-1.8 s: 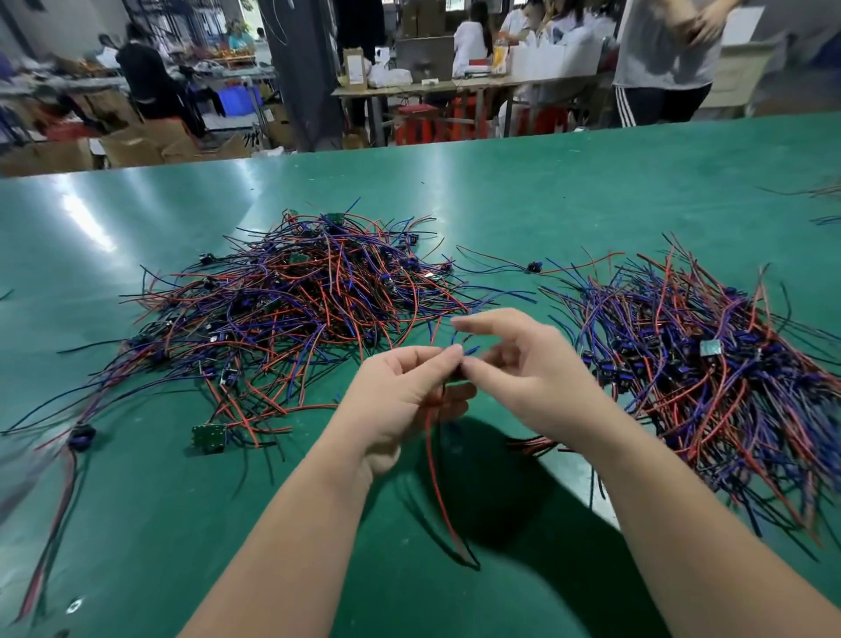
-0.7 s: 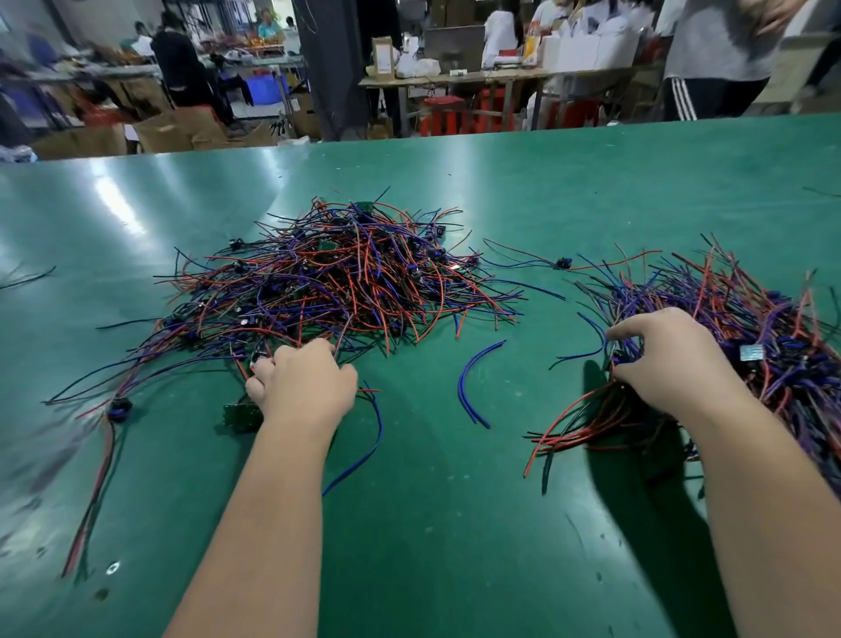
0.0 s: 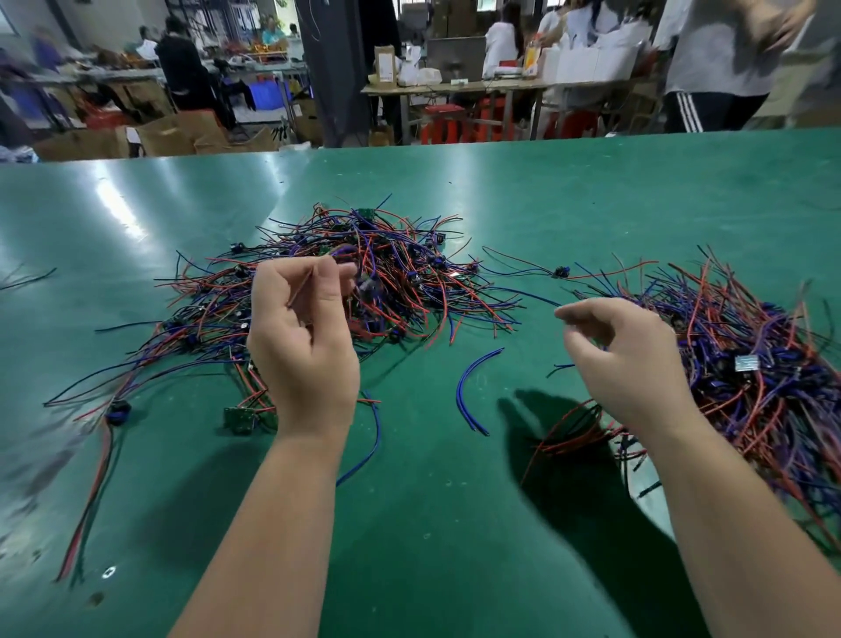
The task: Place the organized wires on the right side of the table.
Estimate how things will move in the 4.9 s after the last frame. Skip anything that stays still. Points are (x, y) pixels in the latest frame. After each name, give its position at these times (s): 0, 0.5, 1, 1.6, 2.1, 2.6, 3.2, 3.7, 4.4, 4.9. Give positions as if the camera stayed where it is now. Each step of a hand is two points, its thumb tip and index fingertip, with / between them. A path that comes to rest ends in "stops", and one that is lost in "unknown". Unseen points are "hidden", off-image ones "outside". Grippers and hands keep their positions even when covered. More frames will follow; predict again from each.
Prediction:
small circuit board with red, blue and black wires: (367, 285) (495, 299) (579, 300) (500, 404) (516, 378) (503, 327) (505, 372) (509, 384) (530, 477) (487, 367)
left hand: (320, 260)/(327, 270) (404, 273)/(408, 281) (404, 281)/(449, 301) (518, 389)/(516, 381) (511, 358)/(507, 358) (496, 334)/(473, 341) (509, 359)/(510, 363) (511, 379)/(515, 380) (537, 479)/(540, 476) (485, 356)/(492, 367)
right hand: (570, 327)/(553, 312) (487, 343)/(500, 279) (585, 276)/(573, 268) (503, 339)/(510, 341) (563, 309)/(556, 297) (519, 328)/(507, 331) (499, 343)/(503, 351) (499, 352)/(496, 364) (602, 308)/(592, 322) (471, 382)/(465, 352)

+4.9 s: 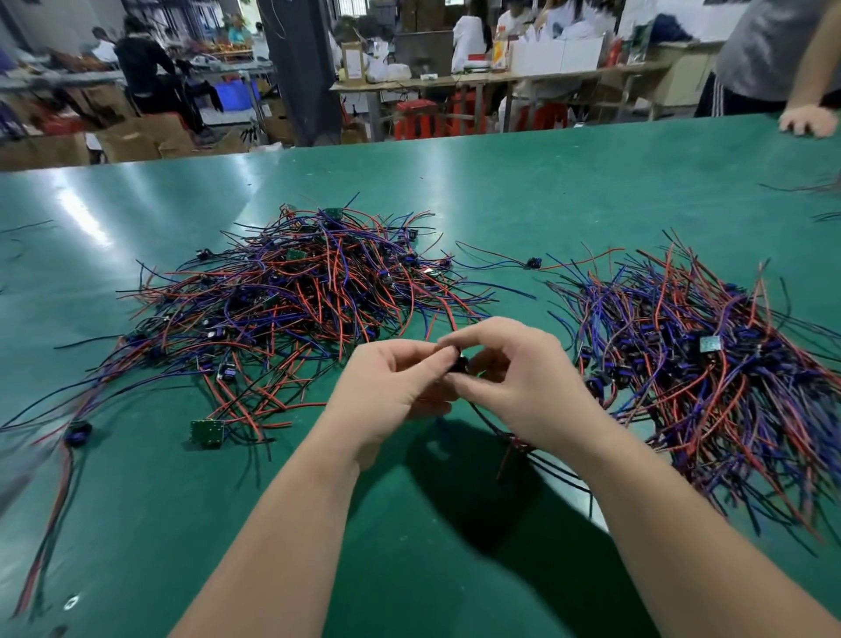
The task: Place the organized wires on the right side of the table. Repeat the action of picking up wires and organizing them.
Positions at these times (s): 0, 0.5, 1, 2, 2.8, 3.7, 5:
small circuit board with red, blue and black wires: hidden hidden (380, 302) (536, 285) (474, 372) (483, 372) (492, 411)
left hand: (454, 353)/(462, 364) (358, 372)/(352, 358) (365, 299)/(364, 286) (454, 346)/(465, 339) (493, 378)/(487, 386) (488, 374)/(486, 346) (520, 415)/(505, 425)
right hand: (442, 380)/(435, 350) (551, 329)/(575, 285) (483, 346)/(466, 343) (549, 265)/(523, 272) (460, 353)/(466, 358) (495, 337)/(490, 317) (613, 276)/(601, 280)

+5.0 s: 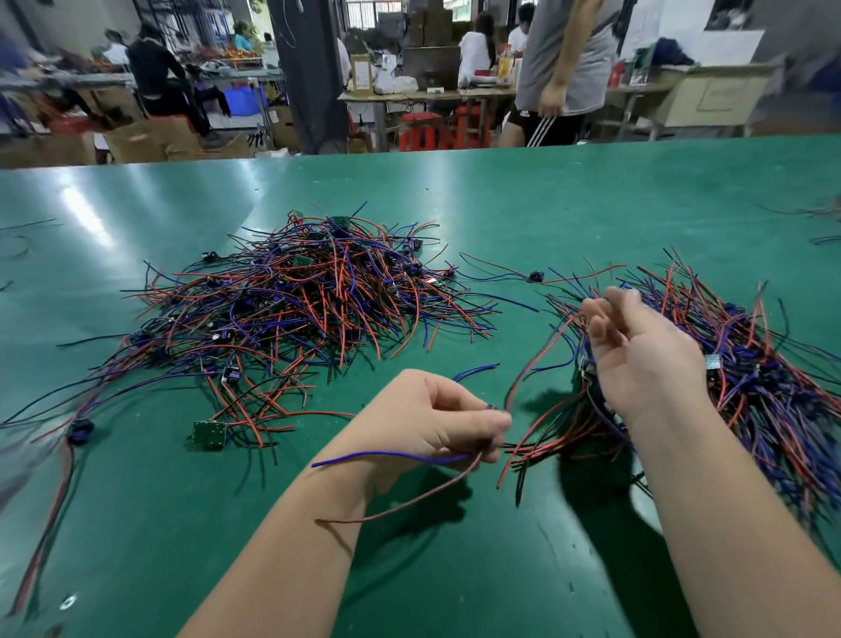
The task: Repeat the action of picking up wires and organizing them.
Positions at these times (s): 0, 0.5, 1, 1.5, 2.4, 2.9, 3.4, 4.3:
small circuit board with red, blue and black wires: (497, 421) (533, 316) hidden hidden hidden hidden hidden hidden
wired green circuit board with yellow component: (208, 434) (208, 434) hidden hidden hidden hidden (328, 311) (476, 332)
left hand: (524, 426)/(509, 436) (427, 355)/(443, 346) (311, 370)/(309, 370) (305, 296)/(301, 296) (351, 355)/(342, 307) (306, 372)/(303, 376) (283, 267)/(281, 275) (404, 310)/(412, 307)
right hand: (617, 292)/(605, 296) (512, 316)/(516, 303) (563, 328)/(561, 302) (538, 333)/(528, 317) (484, 360)/(467, 358) (488, 361)/(469, 359) (483, 359)/(466, 356) (487, 342)/(501, 318)

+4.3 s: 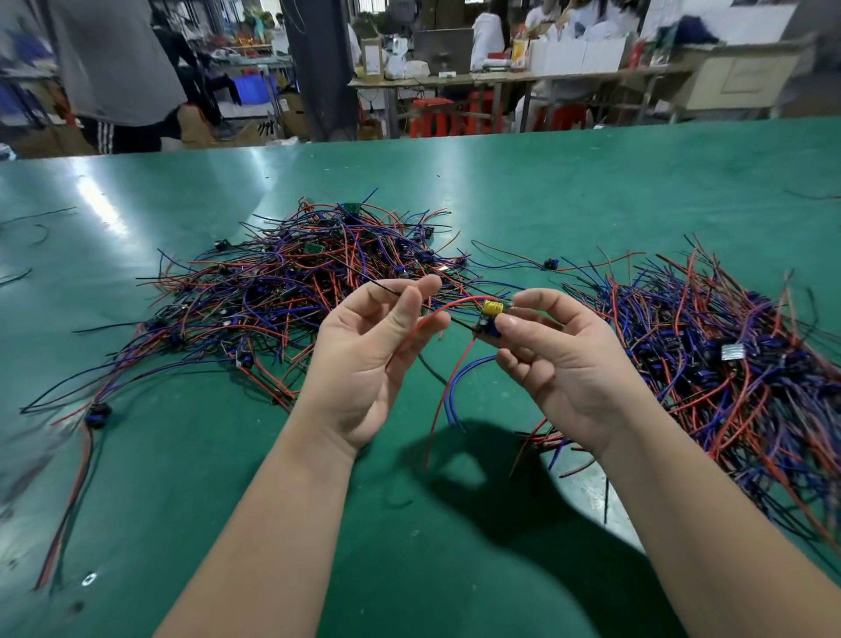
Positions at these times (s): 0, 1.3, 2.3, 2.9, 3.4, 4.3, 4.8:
wired green circuit board with yellow component: (490, 320) (534, 238) (534, 256) stops
green circuit board with red and black wires: hidden hidden (433, 312) (535, 342) (478, 395) (541, 306) (486, 238)
small circuit board with red, blue and black wires: hidden hidden hidden (473, 328) (451, 322) (417, 313) (386, 310)
left hand: (417, 296)/(425, 294) (331, 349)/(324, 341) (452, 369)/(469, 340) (501, 377)/(509, 360) (438, 302)/(486, 297) (355, 282)/(386, 264) (377, 292)/(424, 297)
right hand: (501, 330)/(515, 306) (544, 237)/(555, 236) (511, 315)/(480, 334) (543, 338)/(537, 295) (488, 384)/(466, 345) (546, 322)/(552, 301) (505, 238)/(497, 263)

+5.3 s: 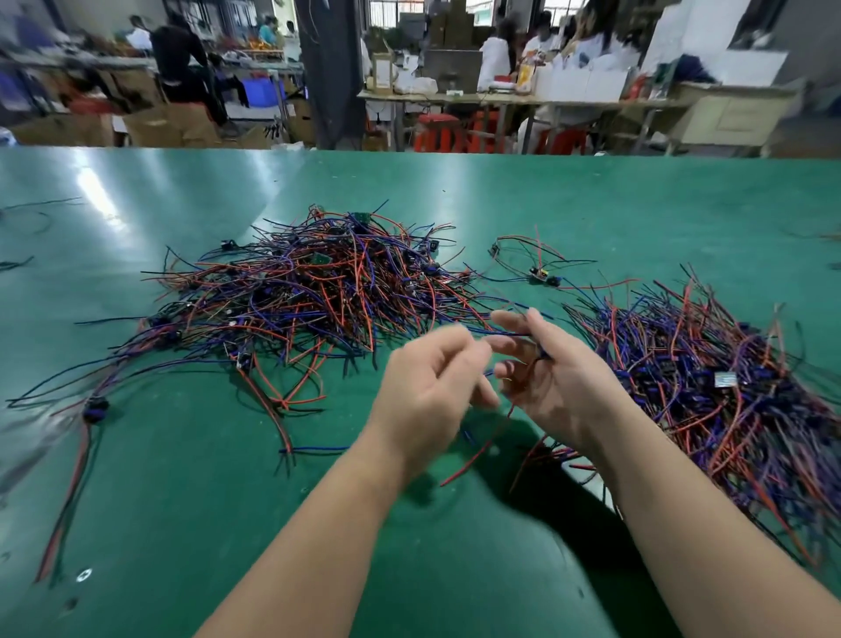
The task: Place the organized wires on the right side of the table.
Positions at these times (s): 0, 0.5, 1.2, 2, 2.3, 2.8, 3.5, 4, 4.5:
small circuit board with red, blue and black wires: (515, 372) (503, 371) (510, 391) (535, 444) (534, 396) (488, 342) (514, 408) (459, 365) (485, 373)
left hand: (485, 349)/(484, 391) (492, 363)/(505, 359) (509, 390)/(514, 377) (542, 452)/(561, 443) (539, 390)/(531, 365) (520, 361)/(478, 355) (524, 406)/(527, 405) (465, 345)/(469, 355) (486, 361)/(499, 369)
right hand: (520, 313)/(489, 319) (506, 349)/(499, 319) (483, 353)/(488, 342) (594, 311)/(599, 311) (575, 322)/(581, 307) (517, 339)/(504, 335) (531, 329)/(543, 332) (636, 307)/(648, 294) (464, 389)/(468, 342)

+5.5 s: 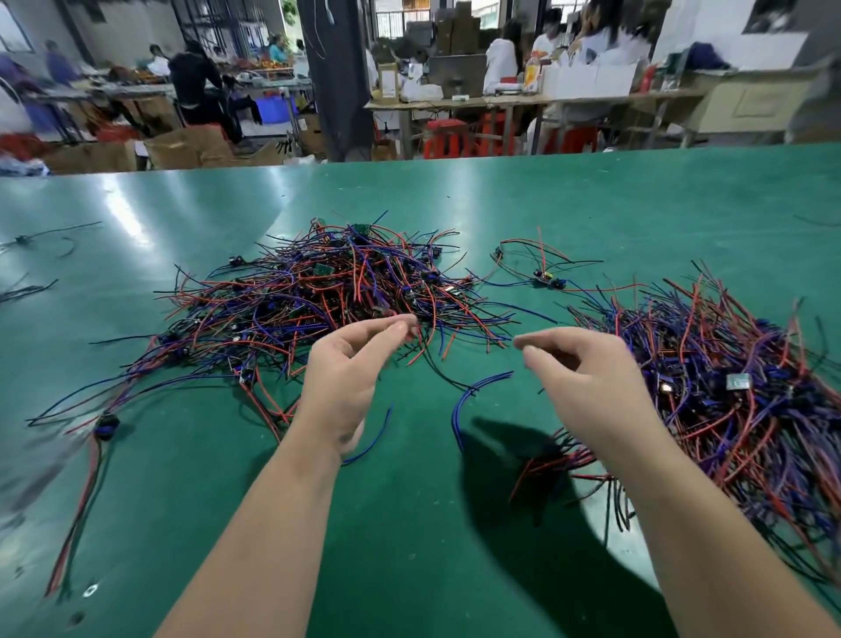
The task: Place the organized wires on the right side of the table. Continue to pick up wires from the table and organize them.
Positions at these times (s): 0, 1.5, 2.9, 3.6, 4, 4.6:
small circuit board with red, blue and black wires: (415, 329) (502, 425) (505, 357) (517, 437) (461, 378) hidden
left hand: (413, 328)/(420, 323) (517, 436)/(510, 422) (508, 387)/(491, 374) (531, 418)/(529, 435) (471, 356)/(472, 375) (371, 364)/(357, 343)
right hand: (528, 347)/(510, 343) (533, 339)/(539, 341) (512, 338)/(495, 342) (561, 319)/(567, 321) (556, 318)/(587, 260) (601, 359)/(629, 306)

